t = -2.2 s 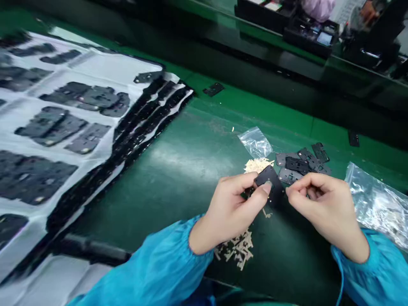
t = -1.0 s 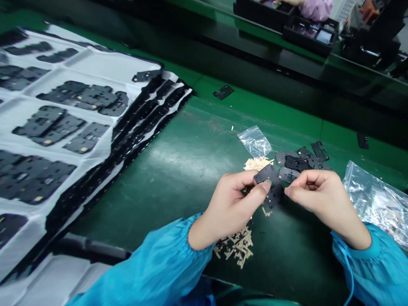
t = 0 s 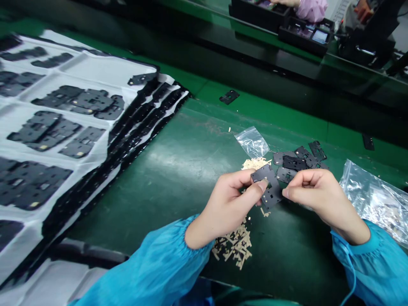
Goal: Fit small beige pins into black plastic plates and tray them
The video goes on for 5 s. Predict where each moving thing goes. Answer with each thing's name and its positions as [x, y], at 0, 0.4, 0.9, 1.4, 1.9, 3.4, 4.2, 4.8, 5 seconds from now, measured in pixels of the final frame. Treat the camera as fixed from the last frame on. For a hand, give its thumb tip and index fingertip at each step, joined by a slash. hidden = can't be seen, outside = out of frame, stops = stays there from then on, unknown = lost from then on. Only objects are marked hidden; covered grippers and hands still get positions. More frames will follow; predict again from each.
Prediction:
left hand: [264, 183]/[261, 202] [264, 182]/[258, 204] [260, 182]/[254, 204] [259, 183]/[255, 205] [261, 183]/[258, 205] [262, 183]/[258, 203] [262, 183]/[259, 194] [272, 180]/[270, 193] [272, 180]/[268, 192]
right hand: [279, 195]/[287, 199] [280, 195]/[286, 200] [280, 193]/[286, 199] [281, 195]/[285, 200] [281, 195]/[285, 200] [278, 194]/[283, 198] [275, 193]/[285, 193] [273, 195]/[279, 207] [276, 187]/[286, 210]

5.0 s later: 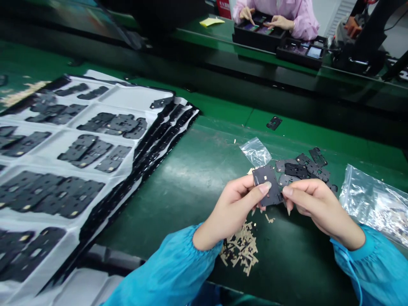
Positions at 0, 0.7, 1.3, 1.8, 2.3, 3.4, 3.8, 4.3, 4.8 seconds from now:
black plastic plate: [268, 185] [273, 183] [311, 139] hidden hidden hidden hidden hidden hidden
small beige pin: hidden hidden hidden hidden hidden [261, 240] [273, 224] [275, 235] [268, 203]
left hand: [274, 186]/[271, 197] [276, 183]/[269, 192] [298, 192]/[292, 208] unknown
right hand: [277, 192]/[288, 214] [275, 195]/[275, 199] [316, 143]/[310, 156] [310, 166]/[311, 155] [285, 212]/[284, 206] [268, 236]/[268, 241] [277, 220]/[278, 228] [284, 233]/[284, 239] [271, 208]/[271, 213]

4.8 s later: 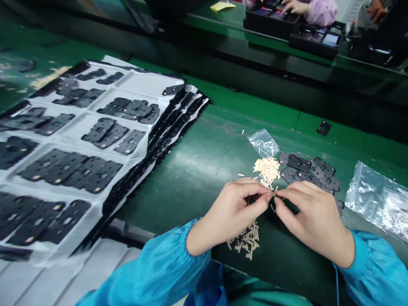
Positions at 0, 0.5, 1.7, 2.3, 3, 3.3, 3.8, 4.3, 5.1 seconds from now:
black plastic plate: [324, 128] [324, 128] [324, 128] [324, 128] [354, 137] [357, 136] [299, 188] [287, 171] [292, 193]
small beige pin: [274, 194] [276, 195] [272, 198] [266, 201] hidden hidden hidden hidden [300, 171]
left hand: [269, 195]/[275, 202] [272, 200]/[276, 206] [268, 202]/[273, 211] [263, 207]/[276, 186] [255, 185]/[261, 181] [256, 184]/[263, 181] [285, 180]/[299, 169] [290, 181]/[293, 171] [292, 205]/[293, 211]
right hand: [278, 198]/[276, 203] [283, 195]/[279, 203] [275, 201]/[273, 208] [275, 214]/[272, 209] [349, 136]/[364, 120] [357, 126]/[359, 125] [294, 182]/[281, 158] [296, 177]/[302, 157] [299, 174]/[299, 173]

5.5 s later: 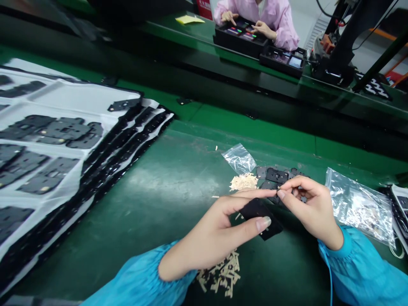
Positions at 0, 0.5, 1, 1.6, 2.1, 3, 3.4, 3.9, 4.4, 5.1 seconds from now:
black plastic plate: [261, 218] [261, 214] [253, 202] [252, 205] [251, 205] [252, 207] [254, 207] [253, 206] [255, 210] [268, 209]
small beige pin: [278, 190] [275, 195] [275, 204] [271, 208] [270, 209] [271, 213] [272, 214] [270, 211] hidden hidden
left hand: [267, 221]/[271, 227] [267, 215]/[273, 216] [260, 198]/[256, 220] [261, 201]/[253, 223] [261, 202]/[249, 227] [262, 204]/[254, 228] [263, 205]/[258, 227] [262, 204]/[259, 223] [263, 207]/[257, 226] [263, 202]/[257, 218]
right hand: [280, 192]/[279, 193] [275, 195]/[276, 197] [279, 203]/[281, 209] [277, 206]/[278, 217] [271, 210]/[276, 219] [271, 217]/[274, 217] [271, 217]/[275, 219] [265, 217]/[273, 217] [268, 225]/[266, 223] [265, 219]/[274, 230]

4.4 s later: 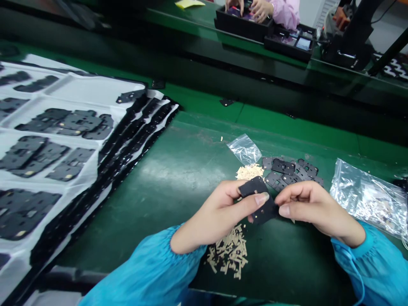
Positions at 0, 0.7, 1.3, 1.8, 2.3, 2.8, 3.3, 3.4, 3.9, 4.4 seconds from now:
black plastic plate: [258, 200] [272, 199] [278, 195] [321, 138] [325, 140] stops
small beige pin: hidden hidden hidden hidden hidden [250, 234] [246, 237] [248, 235] [247, 231] [247, 224]
left hand: [269, 196]/[262, 215] [268, 191]/[262, 208] [269, 184]/[259, 201] [265, 181]/[266, 179] [241, 233]/[242, 227] [239, 239]/[248, 233] [245, 239]/[245, 247] [244, 236]/[245, 247] [240, 231]/[245, 239] [238, 227]/[244, 235]
right hand: [274, 215]/[272, 213] [270, 209]/[280, 220] [274, 205]/[271, 207] [312, 145]/[310, 164] [251, 229]/[248, 225] [251, 240]/[255, 241] [253, 235]/[252, 246] [255, 234]/[254, 243] [254, 233]/[253, 240] [252, 225]/[251, 230]

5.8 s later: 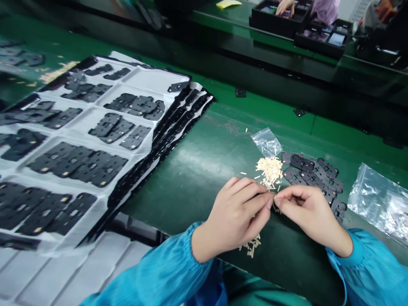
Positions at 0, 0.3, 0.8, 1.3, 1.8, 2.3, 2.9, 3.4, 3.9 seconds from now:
small beige pin: [275, 201] [277, 202] [279, 194] [280, 194] [280, 192] [281, 193] [285, 187] [285, 186] [286, 190]
left hand: [271, 201]/[275, 200] [276, 204]/[275, 199] [267, 189]/[268, 193] [273, 194]/[279, 201] [277, 193]/[282, 199] [279, 194]/[283, 199] [281, 194]/[285, 190] [281, 191]/[290, 196] [281, 191]/[288, 198]
right hand: [278, 204]/[272, 208] [281, 202]/[274, 208] [285, 200]/[279, 202] [280, 199]/[277, 201] [286, 194]/[280, 202] [285, 195]/[280, 204] [286, 189]/[279, 193] [289, 188]/[285, 192] [291, 192]/[290, 196]

